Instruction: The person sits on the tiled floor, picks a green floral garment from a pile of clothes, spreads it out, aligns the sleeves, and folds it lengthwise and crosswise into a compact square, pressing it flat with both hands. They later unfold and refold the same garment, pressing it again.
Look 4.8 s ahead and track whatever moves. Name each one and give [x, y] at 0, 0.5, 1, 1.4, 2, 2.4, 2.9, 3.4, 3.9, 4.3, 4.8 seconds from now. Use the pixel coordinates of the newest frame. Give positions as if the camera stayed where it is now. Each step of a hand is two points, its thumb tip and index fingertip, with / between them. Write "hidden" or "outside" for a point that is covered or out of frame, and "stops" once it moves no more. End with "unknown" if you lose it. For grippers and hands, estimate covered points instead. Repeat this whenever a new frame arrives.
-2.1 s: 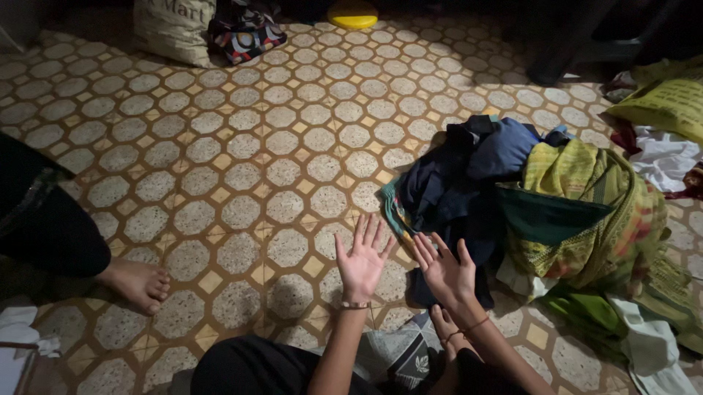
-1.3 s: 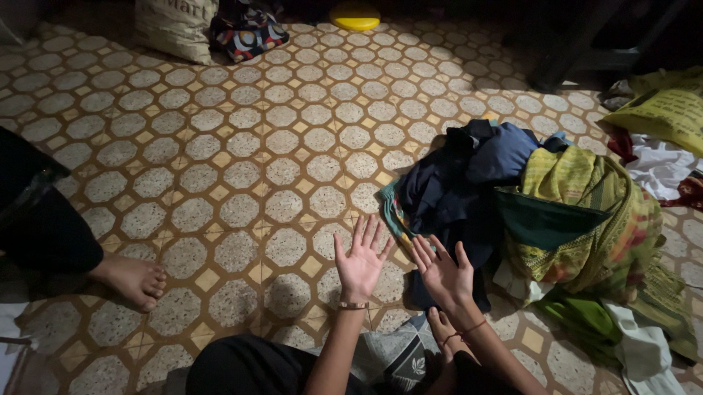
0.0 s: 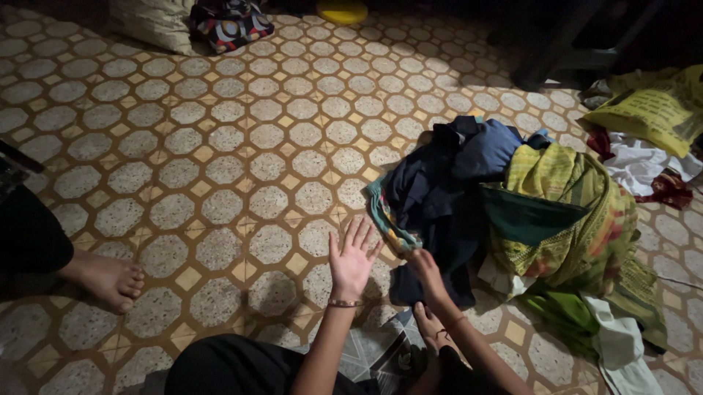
green floral garment: [381, 214] [381, 214] [384, 208] [383, 198] [411, 215] [312, 201] [314, 206] [311, 215] [316, 230] [343, 211] [361, 164]
small dark olive cloth: hidden hidden hidden hidden hidden [385, 216] [385, 216] [428, 208] [474, 92] stops
dark navy garment: [428, 195] [428, 195] [428, 195] [435, 181] [450, 167] stops
left hand: [330, 233]/[357, 217] [415, 260]/[416, 235] [404, 243]/[395, 234] [395, 245]/[395, 233] [373, 244]/[379, 239] [221, 248]/[217, 235] [339, 235]/[334, 211] [340, 225]/[336, 222] [253, 244]/[213, 242] [303, 186]/[302, 187] [361, 100]/[383, 62]
right hand: [416, 250]/[409, 248] [437, 273]/[444, 258] [438, 269]/[448, 259] [402, 243]/[410, 236] [448, 218]/[449, 204] [464, 203]/[467, 194] [410, 242]/[406, 210] [460, 191]/[451, 187] [471, 166]/[460, 163] [447, 147]/[443, 140] [417, 122]/[409, 64]

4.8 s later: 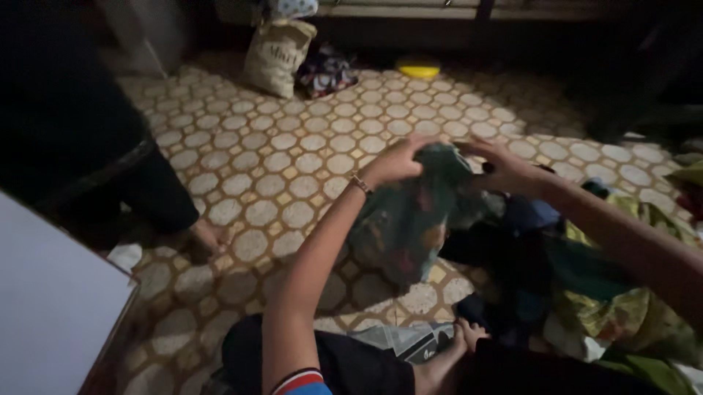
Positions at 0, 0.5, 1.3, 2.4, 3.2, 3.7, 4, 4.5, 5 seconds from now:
green floral garment: [412, 214] [392, 214] [460, 20] [359, 216] [369, 222] [373, 216] [374, 217] [374, 214] [351, 222]
left hand: [419, 162]/[441, 135] [370, 157]/[368, 136] outside [312, 247]/[318, 247] [336, 246]/[317, 241] [374, 252]/[363, 234] [394, 268]/[376, 242] [385, 265]/[378, 249] [319, 233]/[314, 228]
right hand: [466, 185]/[464, 139] [450, 235]/[446, 231] [558, 27]/outside [380, 288]/[374, 273] [393, 277]/[381, 270] [394, 260]/[385, 249] [394, 257]/[390, 242] [385, 267]/[384, 232] [360, 265]/[346, 243]

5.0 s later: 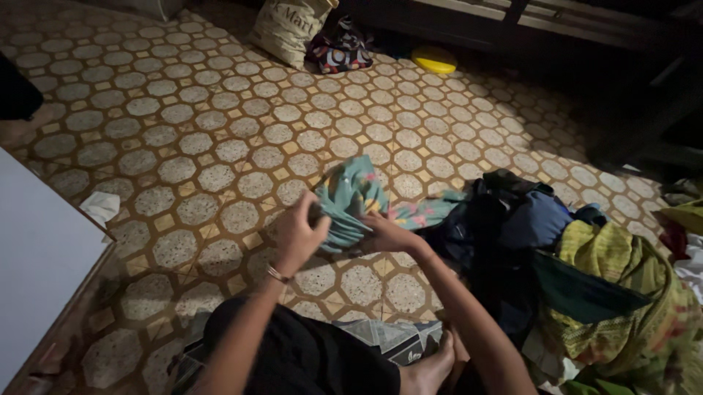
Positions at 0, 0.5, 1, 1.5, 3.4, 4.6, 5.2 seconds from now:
green floral garment: [357, 206] [279, 216] [306, 149] [354, 149] [389, 15] [310, 192] [313, 199]
dark navy garment: [467, 236] [467, 236] [467, 236] [467, 236] [467, 236] [486, 205] [530, 207]
left hand: [323, 214]/[319, 208] [146, 177]/[125, 176] [178, 60]/[145, 37] [387, 55]/[388, 36] outside [368, 217]/[364, 203] [260, 246]/[249, 235]
right hand: [360, 251]/[348, 227] [413, 234]/[415, 225] [443, 132]/[456, 112] [383, 84]/[387, 40] [470, 66]/[475, 57] [473, 219]/[480, 208] [414, 253]/[421, 237]

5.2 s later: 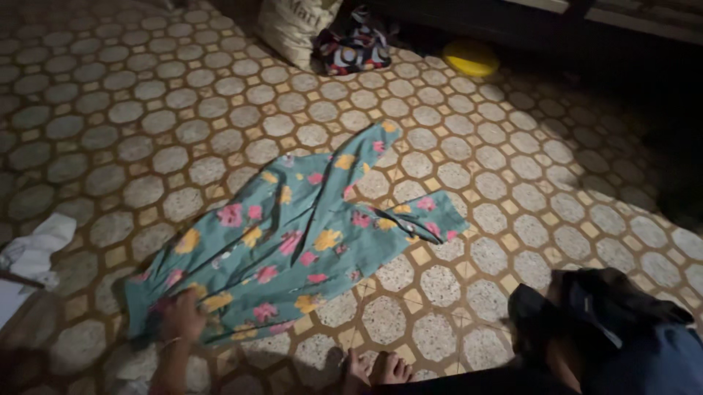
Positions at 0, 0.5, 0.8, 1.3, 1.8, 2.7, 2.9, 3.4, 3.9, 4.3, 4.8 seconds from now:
green floral garment: [283, 241] [269, 249] [246, 253] [258, 261] [258, 260] [287, 258] [293, 258] [282, 259] [291, 256] [272, 263] [275, 261]
dark navy garment: [555, 329] [541, 322] [534, 321] stops
left hand: [207, 305]/[197, 287] [201, 299]/[186, 294] [321, 284]/[316, 269] [354, 301]/[345, 278] [354, 301]/[345, 276] [371, 195]/[371, 184] [384, 227]/[383, 200] [281, 350]/[272, 318] [188, 342]/[163, 344] [167, 340]/[151, 343] [305, 221]/[283, 215]
right hand: [395, 331]/[408, 307] [505, 307]/[542, 286] [444, 264]/[441, 234] [437, 233]/[430, 228] [429, 229]/[443, 222] [486, 241]/[480, 241] [483, 237]/[478, 236] [484, 223]/[482, 218] [423, 272]/[426, 245] [421, 295]/[428, 266] [427, 287]/[440, 263]

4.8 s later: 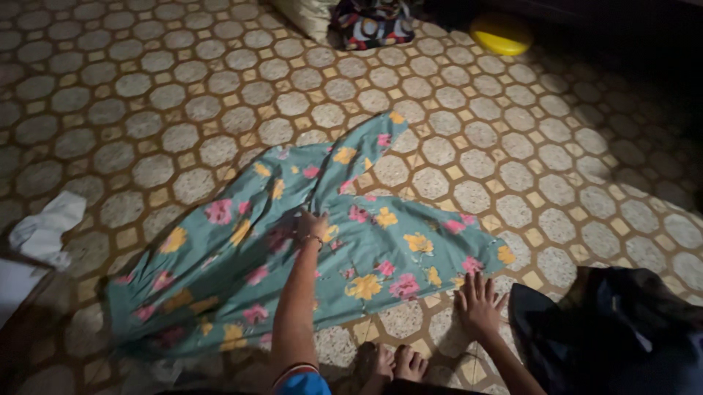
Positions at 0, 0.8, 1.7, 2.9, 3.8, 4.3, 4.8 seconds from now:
green floral garment: [297, 252] [310, 256] [296, 265] [302, 264] [303, 270] [315, 272] [323, 273]
left hand: [329, 214]/[306, 206] [379, 292]/[369, 258] [406, 291]/[409, 279] [354, 304]/[355, 296] [398, 344]/[420, 350] [397, 329]/[409, 331] [304, 297]/[281, 284]
right hand: [454, 289]/[469, 265] [459, 285]/[473, 262] [464, 239]/[474, 225] [496, 245]/[492, 247] [482, 248]/[482, 235] [534, 267]/[538, 273] [477, 251]/[492, 237]

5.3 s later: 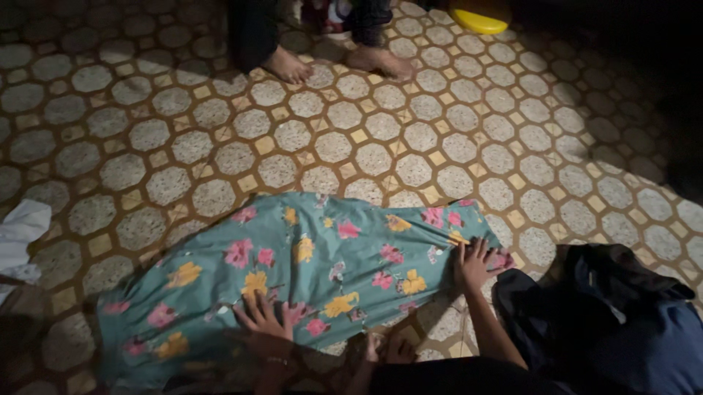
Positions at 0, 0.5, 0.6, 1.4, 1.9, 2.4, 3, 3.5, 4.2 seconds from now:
green floral garment: [302, 272] [302, 272] [302, 272] [329, 270] [331, 267] [333, 281] [334, 288] [328, 292] [328, 292]
left hand: [284, 306]/[257, 293] [395, 255]/[377, 230] [405, 254]/[385, 228] [301, 231]/[287, 209] [278, 230]/[259, 200] [269, 263]/[277, 248] [328, 281]/[316, 257] [319, 282]/[292, 259] [265, 278]/[252, 256]
right hand: [460, 240]/[482, 232] [443, 218]/[455, 202] [449, 216]/[461, 200] [439, 221]/[446, 208] [379, 221]/[380, 199] [406, 247]/[401, 232] [374, 275]/[372, 262] [390, 269]/[402, 242] [448, 250]/[461, 233]

